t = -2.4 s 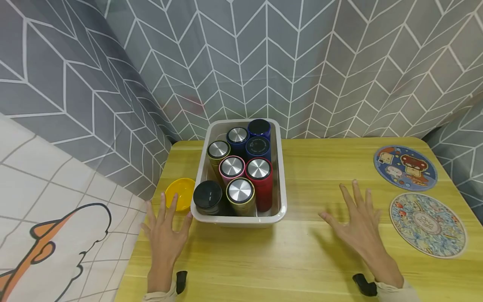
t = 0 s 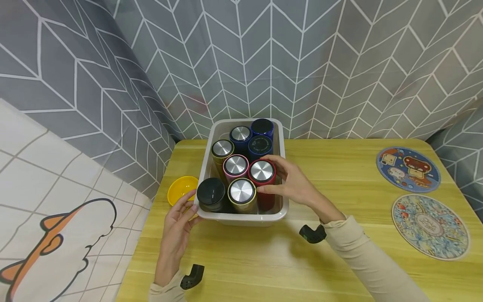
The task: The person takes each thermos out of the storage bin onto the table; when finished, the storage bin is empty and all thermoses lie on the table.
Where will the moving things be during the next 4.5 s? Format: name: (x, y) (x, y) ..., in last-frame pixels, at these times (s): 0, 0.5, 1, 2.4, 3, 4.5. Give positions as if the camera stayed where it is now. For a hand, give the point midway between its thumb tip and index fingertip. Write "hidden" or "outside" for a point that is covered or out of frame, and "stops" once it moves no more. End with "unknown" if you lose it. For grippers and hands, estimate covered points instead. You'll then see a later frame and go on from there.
red thermos with silver lid: (264, 184) (265, 183) (268, 175) (337, 160) (369, 159) (377, 153)
right hand: (257, 175) (260, 174) (266, 167) (357, 143) (384, 139) (397, 131)

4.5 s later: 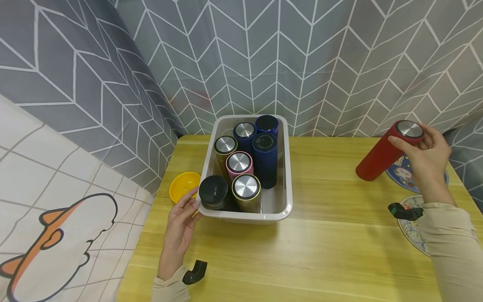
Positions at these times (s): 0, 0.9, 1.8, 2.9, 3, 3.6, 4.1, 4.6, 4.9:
right hand: (407, 130) (370, 136) (259, 187) (242, 194) (242, 195) (239, 197) (240, 198) (245, 196) (248, 194)

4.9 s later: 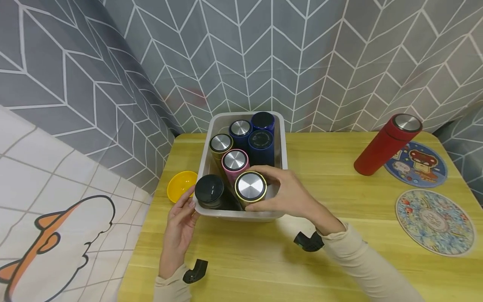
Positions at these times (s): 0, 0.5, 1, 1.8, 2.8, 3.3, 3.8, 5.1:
gold thermos with silver lid: (250, 193) (256, 188) (272, 180) (320, 158) (352, 154) (352, 151) (352, 149) (354, 148)
right hand: (244, 192) (252, 187) (276, 179) (345, 141) (362, 134) (360, 134) (362, 131) (359, 122)

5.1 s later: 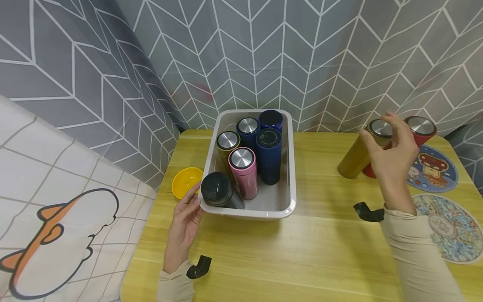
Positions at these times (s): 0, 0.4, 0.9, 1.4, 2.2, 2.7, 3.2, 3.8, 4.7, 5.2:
matte navy thermos with black printed lid: (269, 156) (269, 156) (269, 156) (269, 156) (269, 156) (268, 158) (268, 159) (270, 162) (274, 157) (281, 156)
right hand: (371, 123) (327, 131) (290, 127) (275, 128) (267, 141) (265, 144) (264, 146) (267, 146) (272, 140) (282, 137)

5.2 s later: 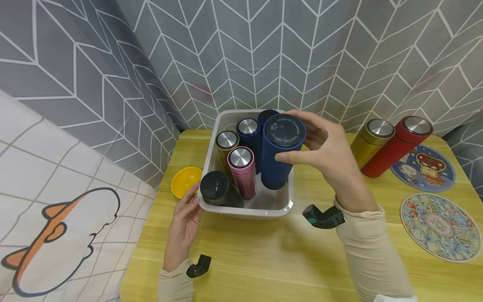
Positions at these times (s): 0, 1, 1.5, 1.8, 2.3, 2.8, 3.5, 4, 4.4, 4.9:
matte navy thermos with black printed lid: (279, 154) (331, 165) (364, 179) (377, 188) (394, 181) (400, 177) stops
right hand: (280, 135) (347, 150) (382, 161) (396, 169) (416, 166) (424, 163) (427, 162) (429, 161) (426, 148) (358, 139)

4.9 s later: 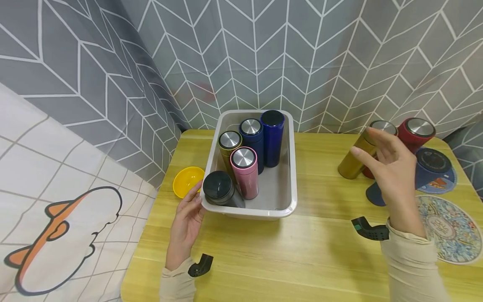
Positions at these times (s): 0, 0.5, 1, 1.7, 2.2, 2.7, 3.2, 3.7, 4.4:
right hand: (361, 140) (318, 126) (293, 113) (277, 113) (271, 120) (268, 120) (268, 121) (270, 123) (273, 120)

